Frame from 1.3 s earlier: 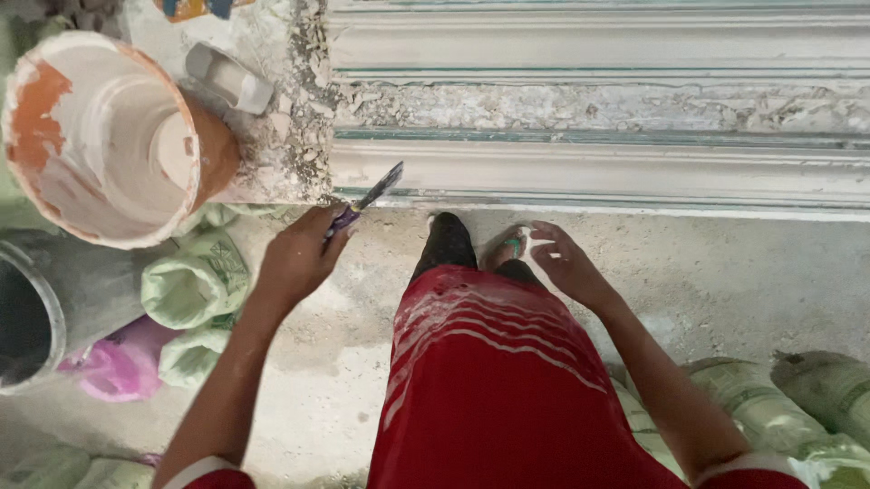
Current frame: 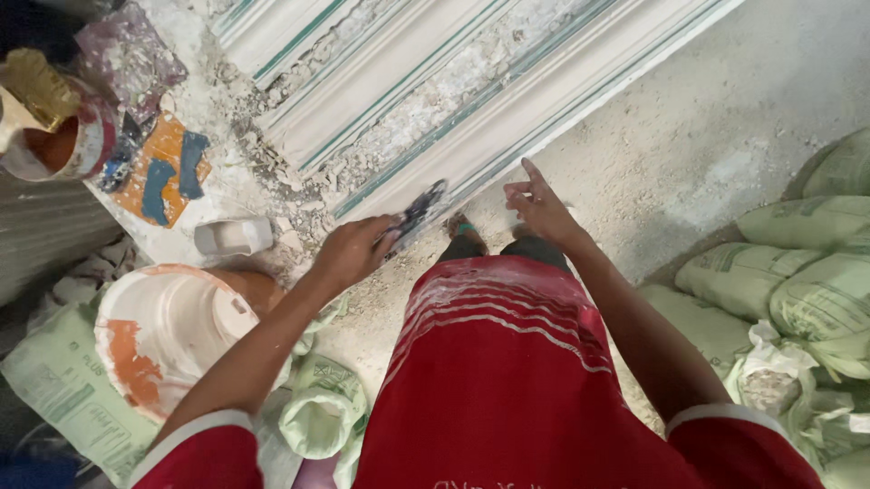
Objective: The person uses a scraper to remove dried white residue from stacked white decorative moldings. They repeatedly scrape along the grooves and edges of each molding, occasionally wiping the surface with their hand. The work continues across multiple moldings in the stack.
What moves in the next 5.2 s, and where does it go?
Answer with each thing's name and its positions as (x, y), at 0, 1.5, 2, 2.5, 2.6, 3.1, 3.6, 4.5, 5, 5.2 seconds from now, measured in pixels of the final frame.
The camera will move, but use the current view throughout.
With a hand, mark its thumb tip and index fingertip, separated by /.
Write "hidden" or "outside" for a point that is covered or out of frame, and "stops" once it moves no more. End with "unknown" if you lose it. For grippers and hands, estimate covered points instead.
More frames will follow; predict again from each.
metal scraper with purple handle: (413, 216) (655, 49) (642, 62) (722, 5) (687, 32) outside outside outside outside outside
left hand: (392, 237)/(395, 232) (625, 78)/(635, 61) (597, 111)/(633, 73) (705, 29)/(703, 11) (677, 59)/(666, 49) outside outside outside outside outside
right hand: (510, 193)/(527, 163) (731, 176)/(730, 169) (783, 294)/(765, 312) (808, 86)/(797, 96) (814, 63)/(799, 66) outside outside outside outside outside

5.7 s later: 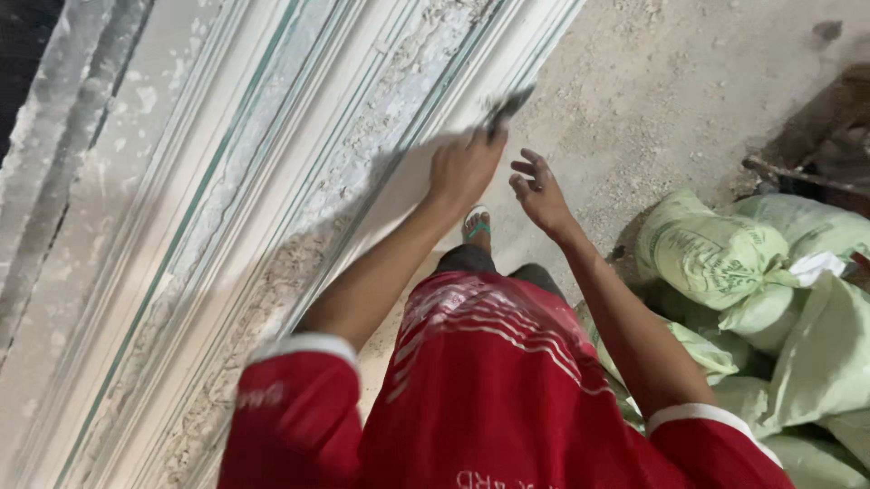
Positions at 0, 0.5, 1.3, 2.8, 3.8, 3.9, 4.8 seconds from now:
metal scraper with purple handle: (502, 114) (430, 193) (542, 34) outside outside outside outside
left hand: (490, 143)/(501, 128) (417, 220)/(420, 205) (533, 52)/(521, 45) outside outside outside outside
right hand: (514, 176)/(524, 151) (555, 115)/(564, 85) outside outside outside outside outside

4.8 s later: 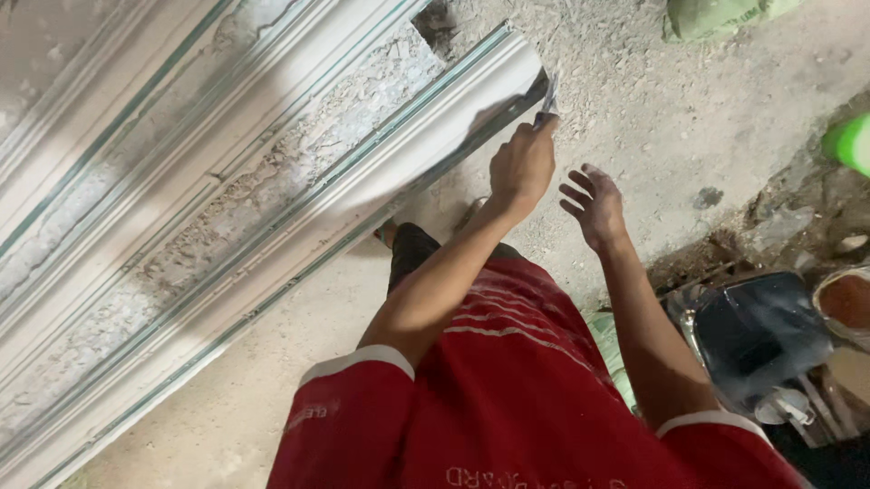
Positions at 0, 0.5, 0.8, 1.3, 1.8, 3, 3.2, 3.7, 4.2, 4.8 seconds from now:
metal scraper with purple handle: (548, 103) (417, 44) (394, 70) (366, 85) (255, 380) outside outside outside outside outside
left hand: (545, 142)/(557, 123) (397, 78)/(411, 55) (347, 83)/(363, 95) (354, 94)/(366, 98) (284, 387)/(254, 395) outside outside outside outside outside
right hand: (592, 171)/(584, 164) (582, 195)/(574, 188) (605, 202)/(593, 197) (600, 206)/(591, 197) (456, 242)/(458, 245) outside outside outside outside outside

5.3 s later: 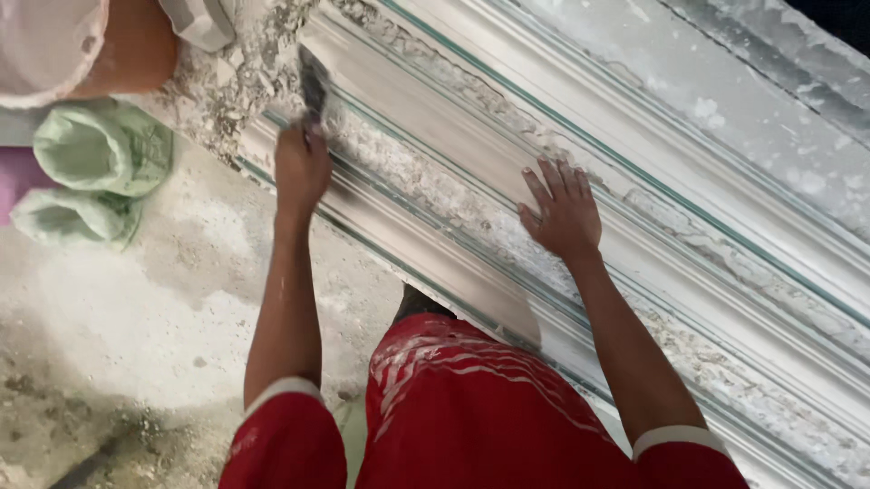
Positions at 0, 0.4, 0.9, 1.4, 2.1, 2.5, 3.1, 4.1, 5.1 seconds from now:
metal scraper with purple handle: (314, 102) (353, 143) (421, 178) (380, 145) (662, 330) (587, 286) (744, 385) outside outside
left hand: (314, 130)/(324, 141) (320, 165)/(337, 154) (386, 191)/(396, 193) (344, 154)/(356, 155) (631, 343)/(638, 337) (548, 295)/(561, 292) (703, 388)/(722, 381) outside outside
right hand: (520, 209)/(525, 170) (516, 205)/(529, 172) (505, 304)/(529, 283) (497, 293)/(518, 279) (650, 369)/(670, 356) (688, 401)/(707, 391) (719, 454)/(752, 453) outside outside

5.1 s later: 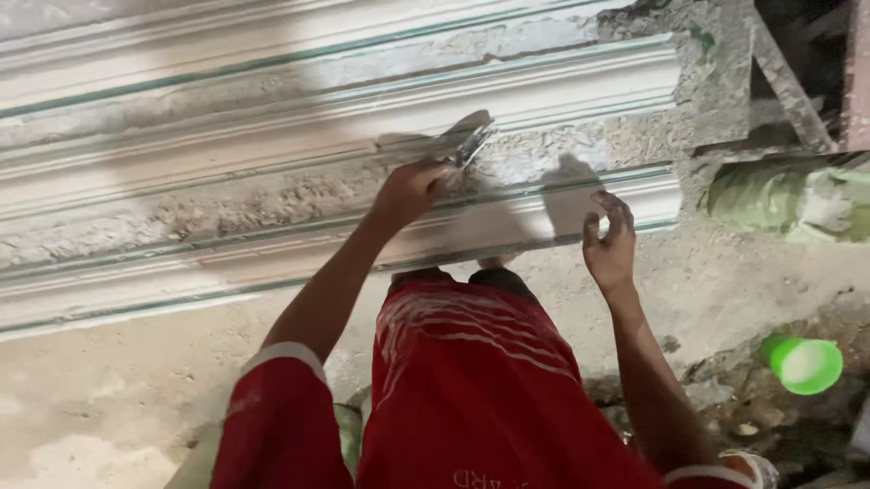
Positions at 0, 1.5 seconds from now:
metal scraper with purple handle: (462, 156) (645, 128)
left hand: (446, 178)/(449, 170) (624, 162)/(630, 150)
right hand: (595, 213)/(594, 196) (657, 172)/(683, 140)

